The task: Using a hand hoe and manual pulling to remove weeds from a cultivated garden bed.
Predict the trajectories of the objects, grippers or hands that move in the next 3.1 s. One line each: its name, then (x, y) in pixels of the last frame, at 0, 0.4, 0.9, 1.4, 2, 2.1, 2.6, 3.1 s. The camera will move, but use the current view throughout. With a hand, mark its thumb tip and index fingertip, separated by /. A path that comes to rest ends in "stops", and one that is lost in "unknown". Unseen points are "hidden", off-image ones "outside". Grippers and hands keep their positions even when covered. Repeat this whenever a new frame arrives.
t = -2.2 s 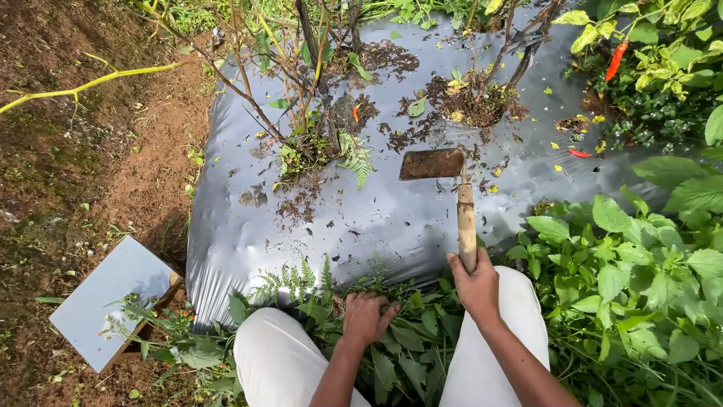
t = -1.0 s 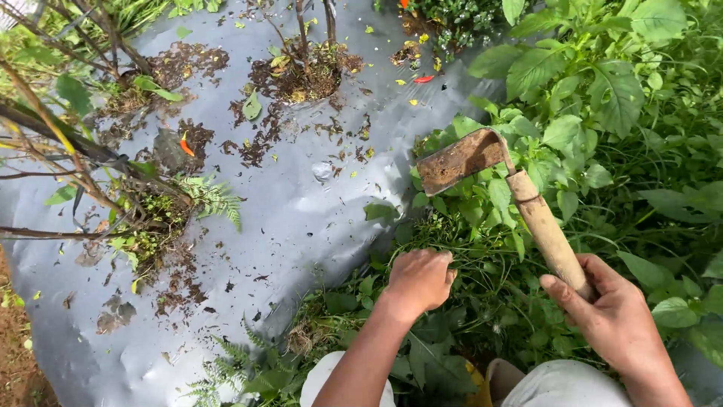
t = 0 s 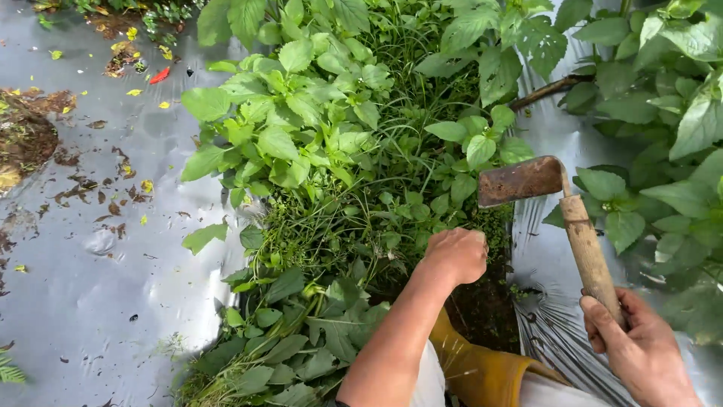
hand hoe with wooden handle: (576, 219) (568, 235) (593, 227) (542, 226) (500, 238) (495, 238) (487, 226) (492, 227)
left hand: (470, 254)/(475, 264) (515, 297)/(503, 300) (507, 259)/(532, 202) (461, 230)/(471, 228) (433, 258)/(443, 244) (436, 248)/(436, 238) (410, 265)/(415, 266) (421, 280)/(433, 264)
right hand: (588, 300)/(591, 312) (564, 307)/(562, 319) (567, 278)/(579, 281) (533, 281)/(548, 281) (504, 298)/(520, 288) (500, 298)/(514, 290) (485, 281)/(500, 276) (484, 278)/(495, 279)

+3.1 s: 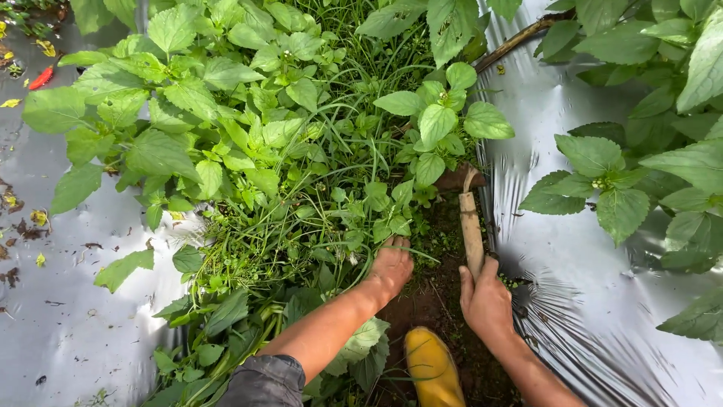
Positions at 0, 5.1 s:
hand hoe with wooden handle: (468, 209) (444, 252)
left hand: (398, 274)/(411, 254) (382, 300)/(377, 308)
right hand: (462, 271)/(476, 269) (445, 307)/(457, 309)

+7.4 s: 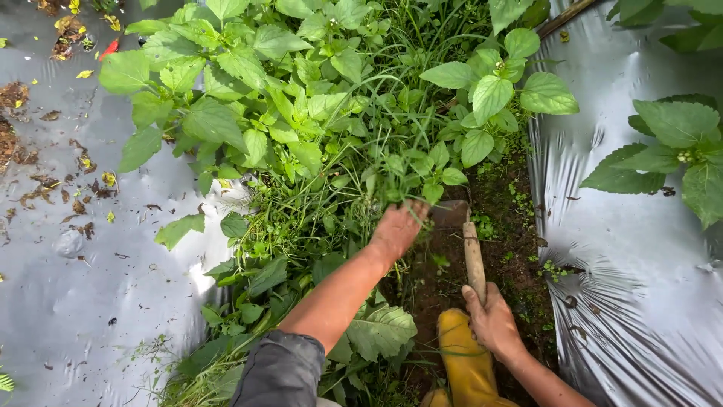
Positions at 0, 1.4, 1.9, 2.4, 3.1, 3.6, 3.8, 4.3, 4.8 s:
hand hoe with wooden handle: (470, 237) (461, 204) (448, 202) (427, 201) (430, 207) (417, 220) (421, 241) (431, 227) (426, 228)
bunch of uprooted weeds and grass: (378, 198) (343, 219) (337, 223) (334, 227) (333, 230) (333, 232) (332, 239) (338, 253) (341, 260)
left hand: (391, 228)/(424, 209) (388, 237)/(386, 236) (382, 242)/(382, 240) (377, 246)/(381, 242) (360, 254)/(365, 247) (367, 257)/(367, 260) (362, 264)/(368, 273) (369, 285)/(377, 262) (363, 297)/(364, 297)
right hand: (468, 286)/(473, 293) (448, 265)/(460, 270) (440, 257)/(450, 262) (433, 250)/(441, 257) (438, 251)/(443, 261) (433, 269)/(439, 273) (434, 296)/(439, 290) (441, 270)/(447, 275) (437, 281)/(442, 286)

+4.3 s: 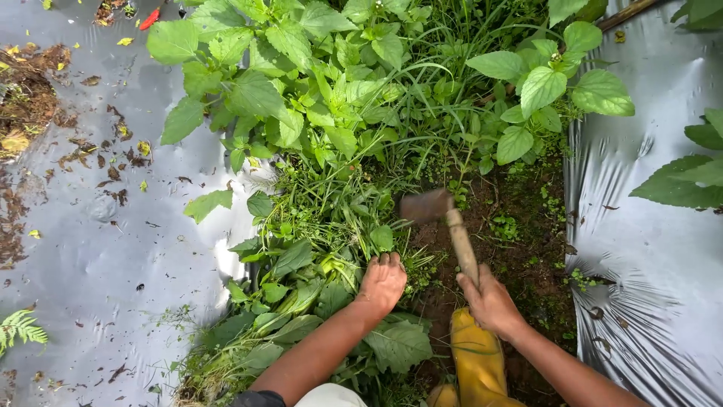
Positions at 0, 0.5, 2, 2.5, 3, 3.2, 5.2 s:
hand hoe with wooden handle: (455, 225) (450, 226) (449, 218) (460, 208) (399, 211) (394, 189) (413, 258)
bunch of uprooted weeds and grass: (356, 243) (358, 250) (355, 237) (344, 235) (324, 220) (329, 222) (339, 239)
left hand: (385, 278)/(394, 256) (377, 289)/(377, 289) (434, 283)/(440, 264) (345, 239)/(353, 218) (382, 209)/(398, 174) (373, 212)/(368, 192) (364, 245)/(391, 221)
right hand: (463, 270)/(467, 275) (456, 280)/(460, 286) (453, 266)/(457, 271) (455, 255)/(459, 262) (405, 233)/(410, 242) (406, 230)/(410, 235) (429, 318)/(441, 312)

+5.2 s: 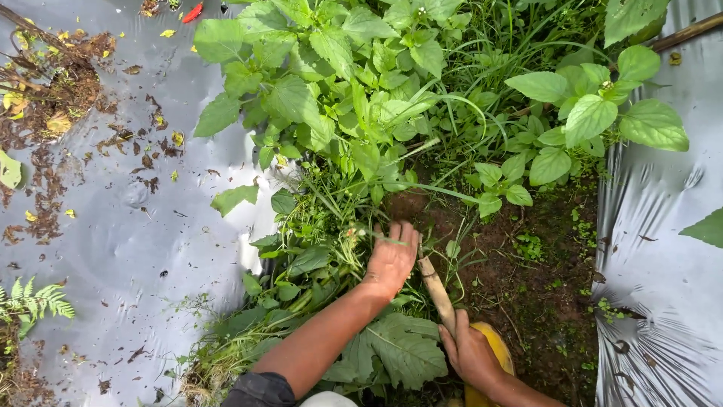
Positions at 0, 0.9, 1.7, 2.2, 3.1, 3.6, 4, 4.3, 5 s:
hand hoe with wooden handle: (428, 272) (454, 220) (435, 236) (449, 297) (413, 226) (440, 274) (410, 232) (447, 295) (435, 286)
bunch of uprooted weeds and grass: (356, 246) (357, 255) (357, 261) (361, 270) (357, 269) (358, 269) (360, 268) (364, 268) (359, 258)
left hand: (380, 255)/(408, 232) (398, 277)/(397, 271) (395, 302)/(399, 290) (375, 350)/(371, 332) (382, 312)/(378, 318) (382, 324)/(385, 314) (384, 327)/(382, 321) (385, 320)/(390, 325) (380, 314)/(376, 304)
right hand: (440, 335)/(452, 330) (454, 269)/(458, 279) (445, 286)/(450, 292) (474, 355)/(484, 332) (427, 274)/(434, 280) (460, 337)/(466, 334) (427, 286)/(431, 284) (475, 360)/(480, 352) (462, 352)/(467, 352)

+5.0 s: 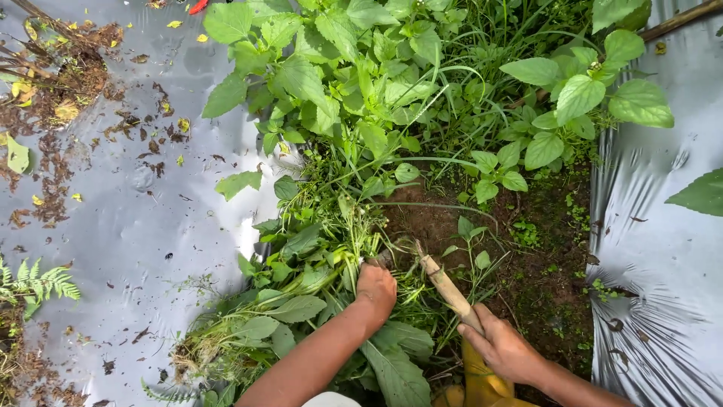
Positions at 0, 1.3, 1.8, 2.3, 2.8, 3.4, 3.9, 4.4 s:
hand hoe with wooden handle: (434, 270) (539, 241) (526, 231) (453, 230) (444, 232) (450, 262) (338, 338) (338, 338)
bunch of uprooted weeds and grass: (359, 244) (349, 249) (342, 238) (301, 243) (301, 243) (301, 243) (265, 309) (299, 291)
leafy weed stalk: hidden hidden hidden (370, 140) (421, 125) (430, 210) stops
left hand: (380, 299)/(376, 289) (459, 284)/(481, 292) (341, 278)/(365, 283) (398, 237)/(380, 222) (388, 205)/(363, 169) (364, 206)/(346, 171) (360, 246)/(331, 214) (353, 230)/(350, 225)
right hand: (460, 332)/(466, 333) (512, 302)/(520, 308) (503, 296)/(510, 298) (461, 282)/(461, 285) (457, 282)/(459, 288) (459, 276)/(475, 266) (338, 199)/(337, 198) (322, 196)/(337, 203)

